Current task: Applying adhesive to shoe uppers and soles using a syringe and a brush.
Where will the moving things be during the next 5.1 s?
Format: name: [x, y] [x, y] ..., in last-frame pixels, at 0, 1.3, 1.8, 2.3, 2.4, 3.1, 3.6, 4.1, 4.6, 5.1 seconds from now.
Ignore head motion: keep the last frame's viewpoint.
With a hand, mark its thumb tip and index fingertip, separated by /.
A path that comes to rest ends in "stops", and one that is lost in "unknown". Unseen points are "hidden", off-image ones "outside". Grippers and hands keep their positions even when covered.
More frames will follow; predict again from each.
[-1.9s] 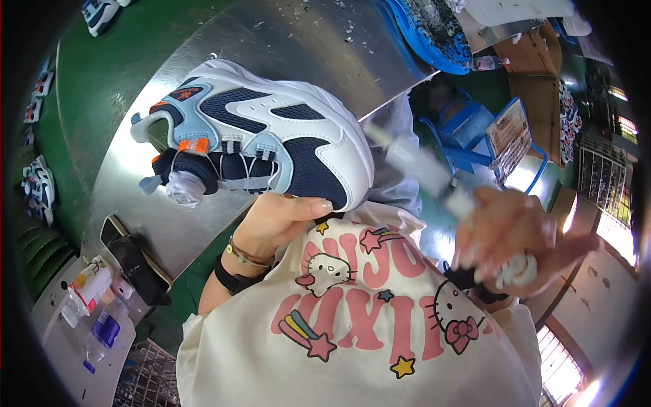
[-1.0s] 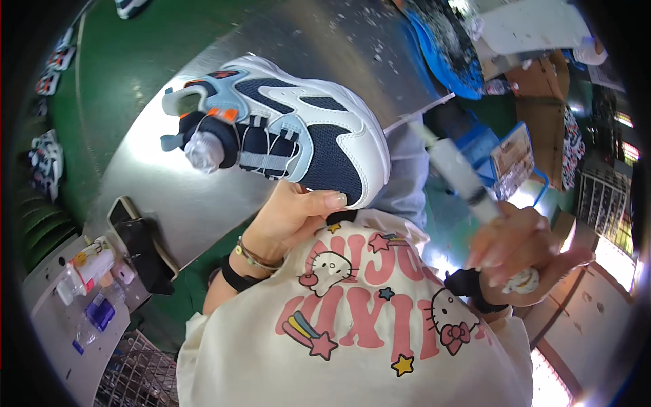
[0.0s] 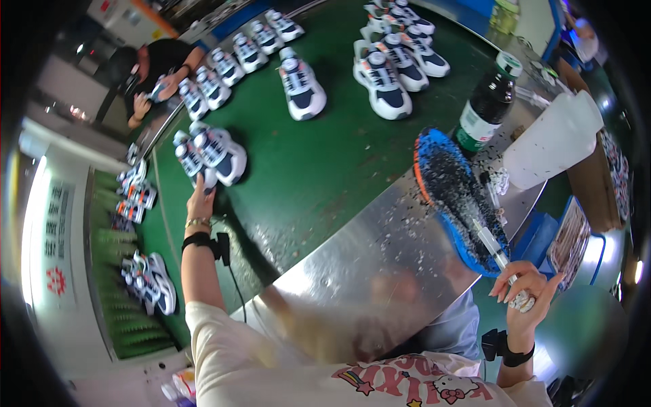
clear adhesive syringe: [494, 247] [505, 280] [481, 354] [447, 379] [443, 379] [402, 364] [401, 375] [416, 372] [389, 371] [385, 380]
white and navy sneaker: [194, 163] [322, 395] outside outside outside [338, 373] [325, 370] [324, 357] [306, 354] [329, 375]
left hand: [198, 191]/[193, 177] outside [315, 389]/[295, 365] outside/[350, 375] outside/[351, 372] [264, 378]/[257, 315] [251, 351]/[246, 310] [264, 338]/[269, 316] [257, 378]/[259, 367] outside/[316, 389]
right hand: [565, 277]/[512, 298] [551, 277]/[509, 306] [548, 367]/[491, 386] [541, 385]/outside [541, 385]/outside [482, 347]/[443, 391] [465, 362]/[442, 396] [471, 363]/[449, 394] [439, 367]/[420, 390] [434, 375]/[415, 397]

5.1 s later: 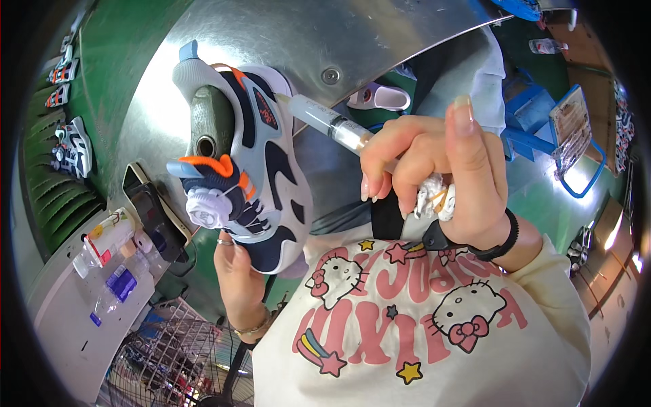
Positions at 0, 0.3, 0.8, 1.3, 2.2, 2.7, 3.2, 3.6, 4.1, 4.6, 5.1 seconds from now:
clear adhesive syringe: [339, 128] [350, 134] [381, 179] [440, 191] [510, 154] [480, 125] [544, 57] [549, 11] [561, 22] [558, 17] hidden
white and navy sneaker: [244, 168] [261, 165] [258, 163] [273, 140] [297, 56] outside [100, 79] [72, 122] stops
left hand: [237, 243]/[239, 212] [281, 247]/[276, 194] [302, 239]/[298, 181] [340, 219]/[332, 158] [383, 61]/[376, 15] outside [91, 92]/[105, 75] [122, 2]/outside unknown
right hand: [472, 99]/[416, 200] [497, 117]/[433, 220] [544, 157]/[473, 266] [585, 201]/[505, 284] unknown

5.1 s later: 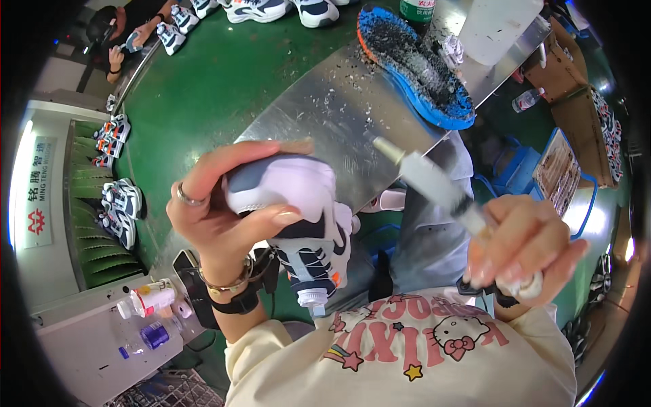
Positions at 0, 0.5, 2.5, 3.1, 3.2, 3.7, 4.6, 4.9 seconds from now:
clear adhesive syringe: [453, 198] [404, 215] [362, 215] [346, 236] [346, 238] [359, 253] [413, 259] [428, 242]
white and navy sneaker: [300, 219] [294, 199] [269, 212] [268, 257] [275, 259] [294, 253] [312, 236] [313, 213]
left hand: [300, 207]/[262, 143] [319, 216]/[283, 124] [197, 178]/[213, 174] [241, 308]/[248, 296] [260, 312]/[262, 297] [316, 309]/[310, 274] [354, 265]/[351, 214] [358, 227]/[351, 175]
right hand: [587, 224]/[503, 266] [561, 193]/[486, 277] [419, 202]/[389, 244] [385, 225]/[364, 257] [388, 226]/[365, 259] [415, 229]/[380, 273] [508, 242]/[462, 292] [516, 243]/[467, 292]

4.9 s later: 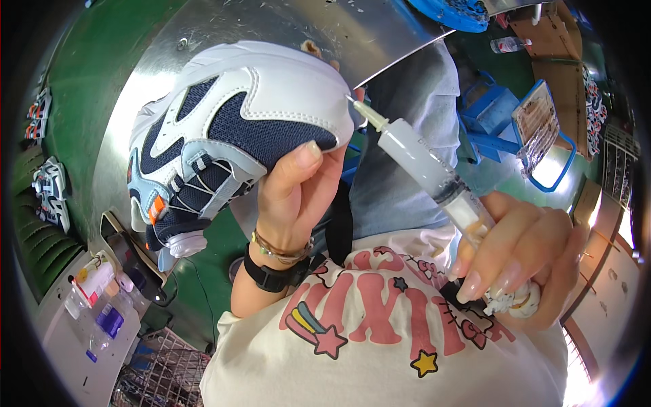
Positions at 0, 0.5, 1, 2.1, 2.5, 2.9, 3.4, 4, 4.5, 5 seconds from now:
clear adhesive syringe: [442, 185] [428, 164] [400, 171] [488, 35] [510, 41] [506, 15] [511, 115] [474, 116] [329, 85] [308, 122]
white and navy sneaker: [234, 132] [206, 88] [198, 72] [52, 166] [52, 166] [52, 166] [52, 166] [52, 166] hidden hidden
white and navy sneaker: hidden hidden hidden hidden outside [200, 216] [122, 206] [93, 88] [140, 105] [175, 143]
left hand: [312, 152]/[300, 68] [261, 67]/[294, 50] [243, 48]/[290, 40] unknown
right hand: [583, 223]/[508, 285] [587, 268]/[478, 307] [524, 285]/[431, 278] [558, 74]/[506, 70] [567, 84]/[519, 75] [556, 32]/[502, 28] unknown

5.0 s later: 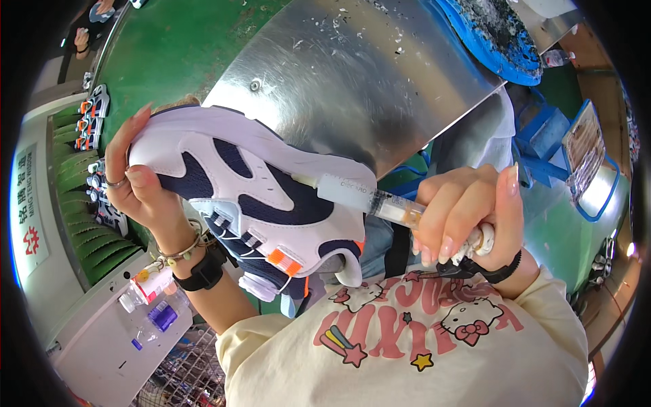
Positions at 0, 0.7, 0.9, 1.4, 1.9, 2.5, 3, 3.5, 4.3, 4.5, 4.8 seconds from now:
clear adhesive syringe: [376, 202] [414, 203] [386, 198] [377, 230] [409, 244] [457, 267] [514, 255] [508, 244] [559, 127] [527, 129] [520, 51]
white and navy sneaker: [254, 198] [258, 183] [257, 176] [285, 232] [315, 241] [333, 229] [364, 192] [362, 151] [135, 133] [106, 173] [110, 174]
left hand: [133, 171]/[137, 114] [149, 144]/[172, 123] [171, 186]/[187, 172] [261, 289]/[269, 270] [331, 313]/[332, 254] [382, 293]/[386, 221] [428, 230]/[413, 137] [422, 145]/[413, 89] [140, 123]/[149, 110] [121, 178]/[126, 170] [181, 35]/[199, 33]
right hand: [527, 162]/[457, 251] [531, 193]/[467, 260] [471, 191]/[417, 237] [472, 215]/[408, 266] [522, 215]/[447, 274] [570, 250]/[495, 313] [606, 305]/[543, 337] [579, 374]/[502, 351] [530, 220]/[558, 167] [531, 174]/[554, 134] [544, 104]/[530, 75]

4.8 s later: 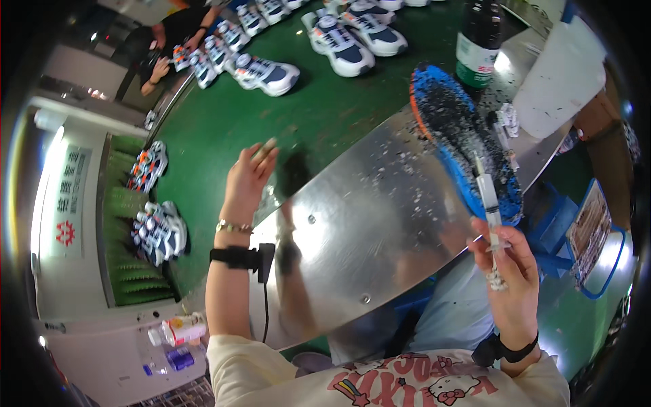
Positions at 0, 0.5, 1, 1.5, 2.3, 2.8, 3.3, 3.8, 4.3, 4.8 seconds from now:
clear adhesive syringe: [491, 211] [519, 222] [531, 211] [509, 272] [429, 337] [395, 318] [394, 327] [407, 327] [376, 317] [378, 328]
white and navy sneaker: [339, 46] [319, 45] [300, 314] [315, 333] [335, 337] [313, 301] [304, 297] [296, 281] [288, 288] [320, 316]
left hand: [249, 148]/[262, 146] [321, 57]/[321, 66] [270, 354]/[283, 345] [253, 310]/[247, 262] [334, 353]/[297, 247] [225, 284]/[228, 231] [212, 254]/[220, 214] [215, 224]/[228, 211] [235, 317]/[240, 307] [320, 368]/[320, 337]
right hand: [502, 249]/[495, 229] [541, 309]/[514, 233] [574, 253]/[529, 219] [581, 294]/[509, 285] [495, 405]/[456, 395] [490, 354]/[426, 358] [460, 352]/[414, 354] [455, 354]/[424, 352] [406, 337]/[380, 336] [412, 340]/[383, 346]

